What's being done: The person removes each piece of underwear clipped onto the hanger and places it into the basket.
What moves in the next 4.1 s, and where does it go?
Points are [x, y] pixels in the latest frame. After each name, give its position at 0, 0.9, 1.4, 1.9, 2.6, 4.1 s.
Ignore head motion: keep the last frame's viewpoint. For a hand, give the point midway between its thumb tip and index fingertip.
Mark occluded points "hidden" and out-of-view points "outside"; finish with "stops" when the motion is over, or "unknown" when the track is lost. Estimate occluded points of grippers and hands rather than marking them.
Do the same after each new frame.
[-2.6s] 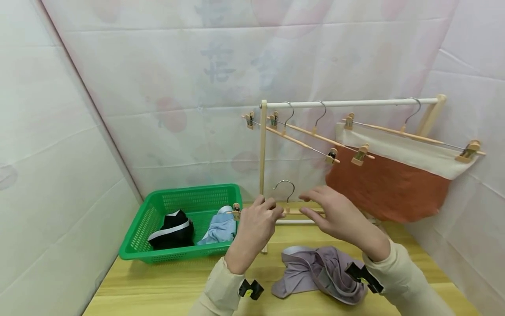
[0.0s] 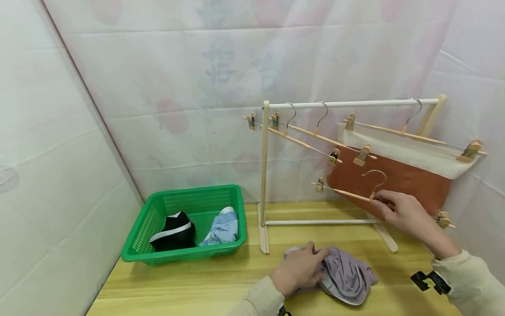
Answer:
lilac underwear: [338, 273] [340, 273] [337, 276] [330, 275] [296, 241] [213, 194]
wooden clip hanger: [377, 202] [381, 202] [383, 204] [383, 205] [373, 206] [356, 219]
left hand: [335, 268] [334, 286] [325, 283] [320, 275] [297, 232] [206, 181]
right hand: [378, 204] [384, 204] [385, 205] [386, 207] [376, 209] [359, 224]

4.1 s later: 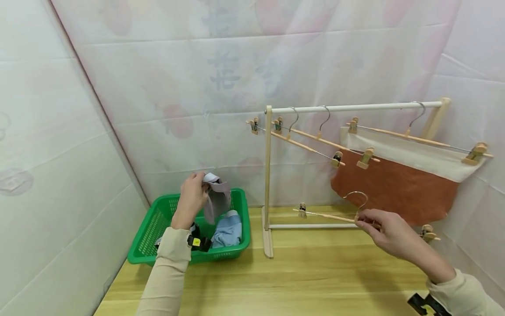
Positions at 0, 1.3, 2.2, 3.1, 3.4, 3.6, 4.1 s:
lilac underwear: [216, 197] [207, 220] stops
wooden clip hanger: [360, 222] [350, 228] [359, 222] [397, 186] [397, 165] [392, 148] [381, 128]
left hand: [210, 184] [218, 199] [271, 174] [275, 172] stops
right hand: [362, 227] [352, 235] [362, 228] [400, 188] [399, 167] [395, 149] [382, 127]

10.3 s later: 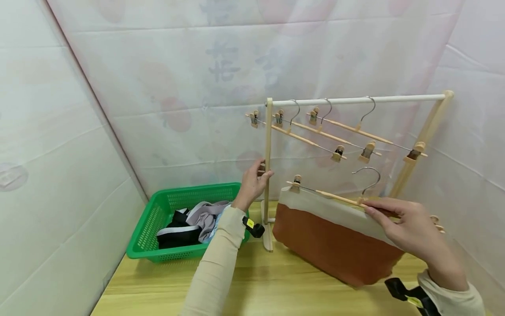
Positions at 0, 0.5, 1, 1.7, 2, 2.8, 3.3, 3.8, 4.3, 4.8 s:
rust-orange underwear with cream waistband: [339, 237] [311, 241] [304, 243] [299, 243] [298, 242] [294, 242] [296, 247] [299, 249] stops
wooden clip hanger: [361, 205] [329, 210] [321, 213] [313, 210] [313, 204] [305, 206] [303, 207] [303, 208] [300, 209] [295, 212]
left hand: [275, 166] [260, 172] [269, 198] [264, 201] [266, 200] [263, 204] [263, 205] [276, 203] [301, 212] [297, 215]
right hand: [369, 211] [338, 215] [330, 219] [322, 215] [320, 209] [314, 211] [312, 212] [310, 211] [309, 214] [304, 215]

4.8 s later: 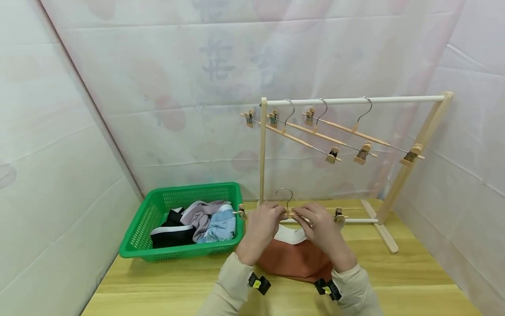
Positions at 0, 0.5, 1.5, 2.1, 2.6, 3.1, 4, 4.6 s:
wooden clip hanger: [288, 213] [281, 209] [279, 207] [279, 207] [282, 209] [283, 211] [308, 206] [339, 206]
left hand: [291, 217] [286, 211] [282, 209] [283, 209] [286, 211] [286, 212] [297, 223] [301, 239]
right hand: [298, 217] [331, 201] [330, 202] [329, 191] [296, 207] [290, 215] [315, 211] [344, 211]

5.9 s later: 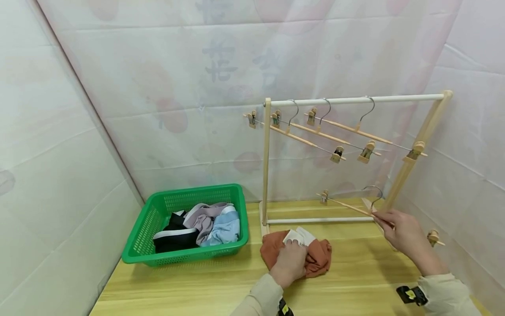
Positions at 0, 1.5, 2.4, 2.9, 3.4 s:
rust-orange underwear with cream waistband: [299, 251] [240, 201] [181, 239] [186, 240] [166, 242]
wooden clip hanger: [374, 216] [373, 217] [374, 216] [378, 216] [390, 211]
left hand: [309, 265] [225, 198] [165, 242] [182, 244] [220, 207]
right hand: [381, 219] [380, 221] [383, 222] [386, 220] [400, 215]

